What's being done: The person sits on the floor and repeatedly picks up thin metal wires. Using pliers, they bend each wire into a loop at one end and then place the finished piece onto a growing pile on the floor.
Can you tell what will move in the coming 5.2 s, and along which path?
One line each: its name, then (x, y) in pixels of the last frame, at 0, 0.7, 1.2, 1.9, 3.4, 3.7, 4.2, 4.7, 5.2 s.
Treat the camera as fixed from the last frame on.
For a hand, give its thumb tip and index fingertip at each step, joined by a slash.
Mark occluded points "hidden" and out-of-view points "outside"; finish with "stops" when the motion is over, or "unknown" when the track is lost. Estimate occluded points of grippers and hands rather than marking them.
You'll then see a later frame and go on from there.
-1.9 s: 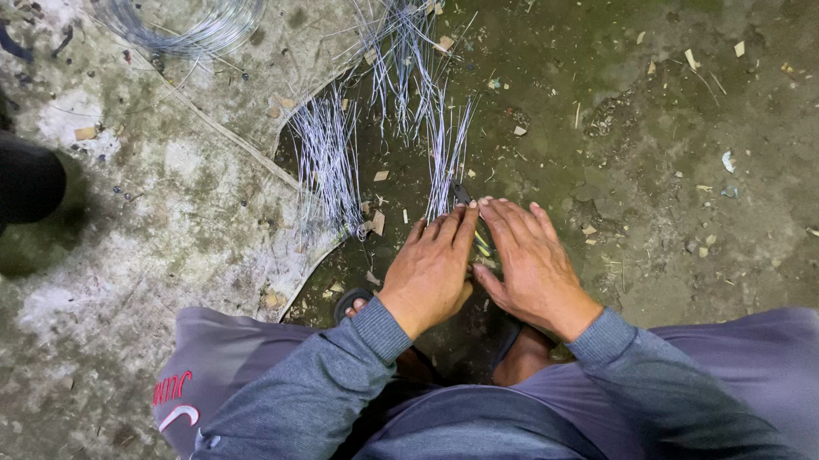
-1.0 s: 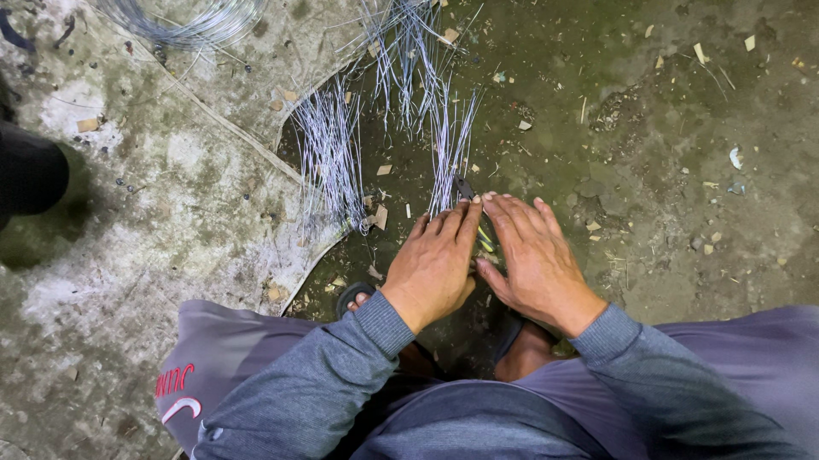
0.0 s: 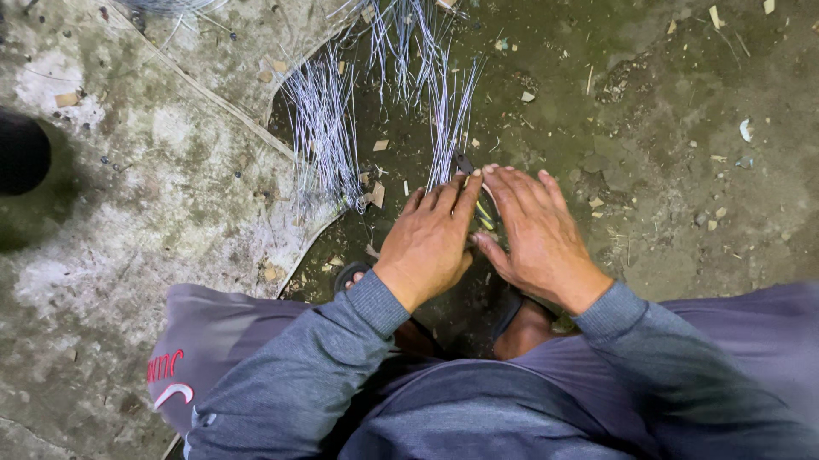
small bunch of thin metal wires: hidden hidden hidden hidden hidden hidden hidden (464, 170) (482, 173)
left hand: (468, 247)/(474, 171) (413, 212)/(414, 207) (439, 229)/(427, 229) (443, 227)/(431, 235) (359, 194)/(349, 191) (327, 185)/(322, 193) (287, 107)/(273, 104) (460, 153)/(459, 139) (476, 179)/(485, 156)
right hand: (480, 238)/(489, 170) (495, 216)/(511, 153) (498, 216)/(511, 152) (508, 213)/(500, 180) (526, 140)/(524, 117) (513, 143)/(504, 127) (497, 177)/(484, 151) (489, 195)/(481, 175) (490, 189)/(486, 175)

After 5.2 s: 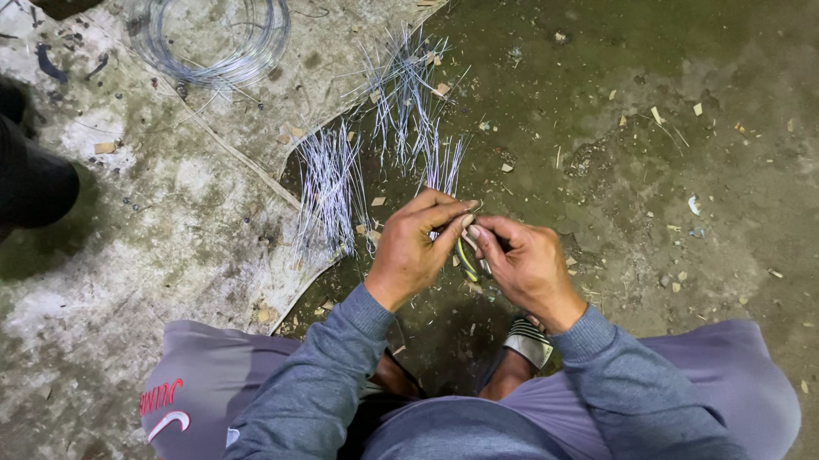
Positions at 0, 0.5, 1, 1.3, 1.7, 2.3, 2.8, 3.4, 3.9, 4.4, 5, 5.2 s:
small bunch of thin metal wires: (470, 217) (491, 213) (502, 216) (521, 207) (535, 197) (450, 176) (448, 168) (533, 167) (555, 194) (511, 207) (506, 218) (506, 218)
left hand: (465, 221)/(472, 203) (481, 213)/(497, 212) (490, 239)/(508, 222) (490, 241)/(512, 239) (487, 243)/(510, 248) (444, 204)/(466, 199) (444, 201)/(466, 196) (461, 243)/(478, 252) (459, 256)/(473, 270) (512, 215)/(509, 201) (503, 230)/(499, 212) (497, 229)/(500, 209)
right hand: (476, 231)/(473, 221) (482, 229)/(471, 225) (525, 182)/(517, 186) (586, 140)/(582, 147) (614, 128)/(611, 136) (432, 307)/(449, 261) (437, 288)/(451, 262) (608, 154)/(600, 126) (627, 152)/(616, 152) (527, 200)/(520, 198) (527, 212)/(515, 217) (525, 216)/(514, 220)

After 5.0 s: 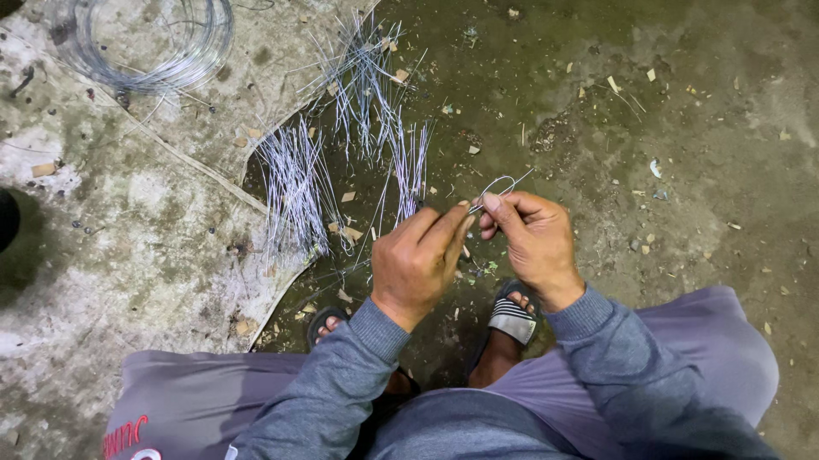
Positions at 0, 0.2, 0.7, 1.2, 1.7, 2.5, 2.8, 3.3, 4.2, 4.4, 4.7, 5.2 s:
small bunch of thin metal wires: (471, 210) (470, 210) (475, 214) (468, 212) (459, 210) (470, 246) (462, 235) (469, 253) (467, 258) (460, 253) (455, 234) (469, 268)
left hand: (468, 224)/(461, 206) (461, 224)/(462, 203) (468, 227)/(468, 212) (461, 221)/(464, 212) (452, 217)/(453, 209) (465, 255)/(470, 246) (455, 236)/(456, 224) (461, 261)/(465, 253) (459, 266)/(465, 255) (454, 257)/(457, 246) (448, 239)/(448, 228) (461, 278)/(466, 267)
right hand: (492, 201)/(480, 206) (490, 205)/(480, 210) (491, 210)/(484, 215) (523, 192)/(511, 191) (474, 224)/(475, 209) (485, 244)/(470, 241) (478, 254)/(468, 248) (486, 239)/(474, 238) (483, 244)/(474, 243) (470, 252)/(460, 253) (469, 250)/(458, 250) (484, 255)/(472, 255)

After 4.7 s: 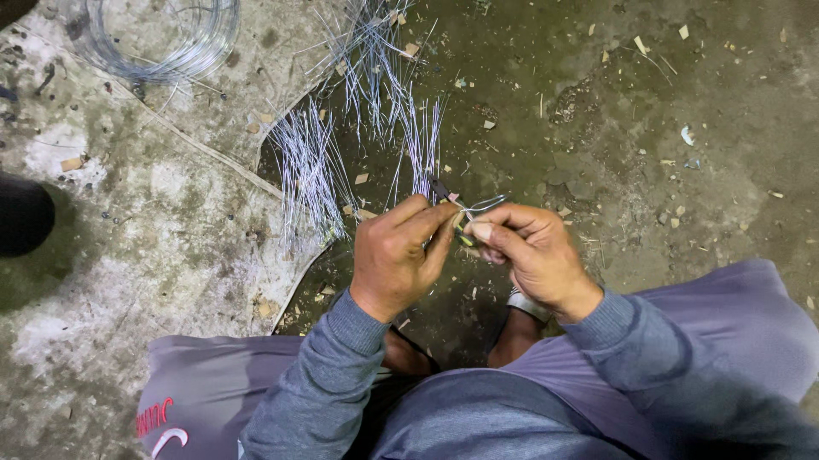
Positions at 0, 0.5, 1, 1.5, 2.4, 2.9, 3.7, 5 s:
small bunch of thin metal wires: (465, 213) (480, 248) (463, 218) (467, 237) (464, 235) (471, 247) (372, 253) (417, 205)
left hand: (456, 219)/(455, 208) (470, 260)/(475, 248) (449, 230)/(455, 215) (457, 247)/(459, 241) (453, 243)/(452, 236) (464, 258)/(459, 250) (457, 259)/(451, 258) (423, 204)/(426, 196)
right hand: (481, 229)/(469, 229) (496, 234)/(484, 234) (477, 229)/(466, 235) (482, 238)/(483, 232) (476, 239)/(476, 224) (480, 258)/(479, 252) (494, 261)/(490, 255) (460, 240)/(478, 210)

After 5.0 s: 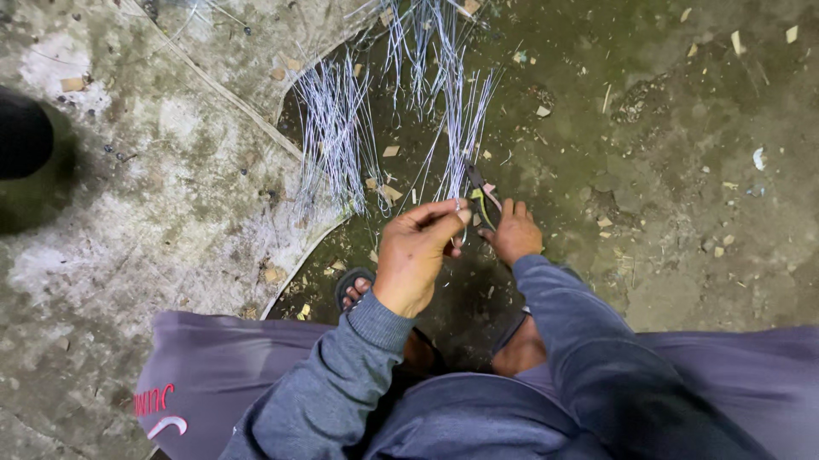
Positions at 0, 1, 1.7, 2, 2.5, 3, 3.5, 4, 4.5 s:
pliers with yellow-green and pink handles: (484, 198) (506, 169) (548, 228) (535, 239) (533, 246) (533, 245) (612, 222) (604, 215) (602, 201)
small bunch of thin metal wires: (457, 215) (408, 171) (463, 67) (496, 49) (495, 59) (504, 68) (672, 99) (666, 108) (662, 130)
left hand: (464, 216)/(468, 205) (418, 189)/(417, 162) (465, 256)/(459, 210) (477, 256)/(468, 232) (479, 257)/(473, 237) (471, 246)/(467, 218) (503, 274)/(510, 241) (508, 264)/(509, 248) (499, 268)/(505, 244)
right hand: (482, 234)/(507, 206) (510, 206)/(496, 212) (572, 252)/(581, 205) (561, 251)/(569, 213) (553, 253)/(568, 237) (550, 262)/(548, 233) (531, 256)/(536, 236) (532, 246)/(532, 239) (536, 243)/(533, 238)

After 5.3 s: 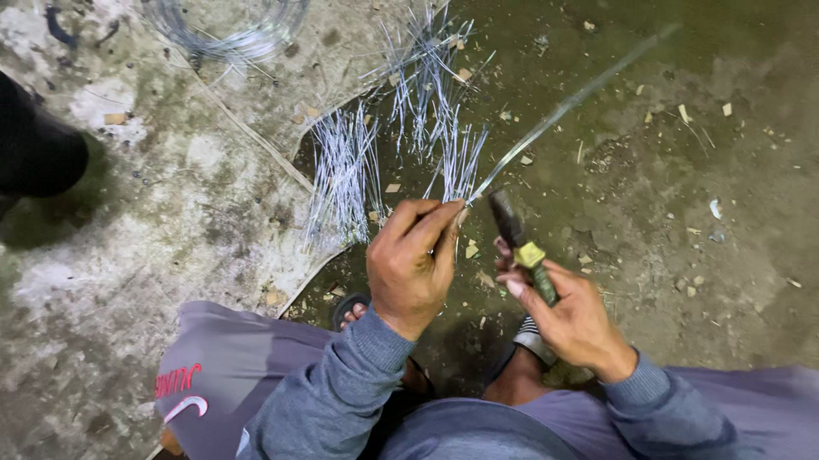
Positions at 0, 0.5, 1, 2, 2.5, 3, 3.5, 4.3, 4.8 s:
pliers with yellow-green and pink handles: (523, 252) (508, 260) stops
small bunch of thin metal wires: (557, 115) (545, 112) (558, 122) (557, 144) (571, 136) (595, 120) (585, 109) (574, 116) (580, 117)
left hand: (457, 218)/(456, 200) (452, 221)/(451, 199) (446, 220)/(450, 200) (458, 226)/(461, 228) (457, 223)/(470, 235) (452, 225)/(468, 233) (462, 220)/(475, 234) (451, 236)/(453, 208) (455, 226)/(456, 216)
right hand: (514, 289)/(502, 265) (505, 299)/(499, 279) (508, 295)/(505, 276) (502, 301)/(490, 280) (500, 295)/(498, 282) (499, 296)/(497, 281) (502, 290)/(501, 277) (502, 293)/(494, 274) (503, 290)/(502, 277)

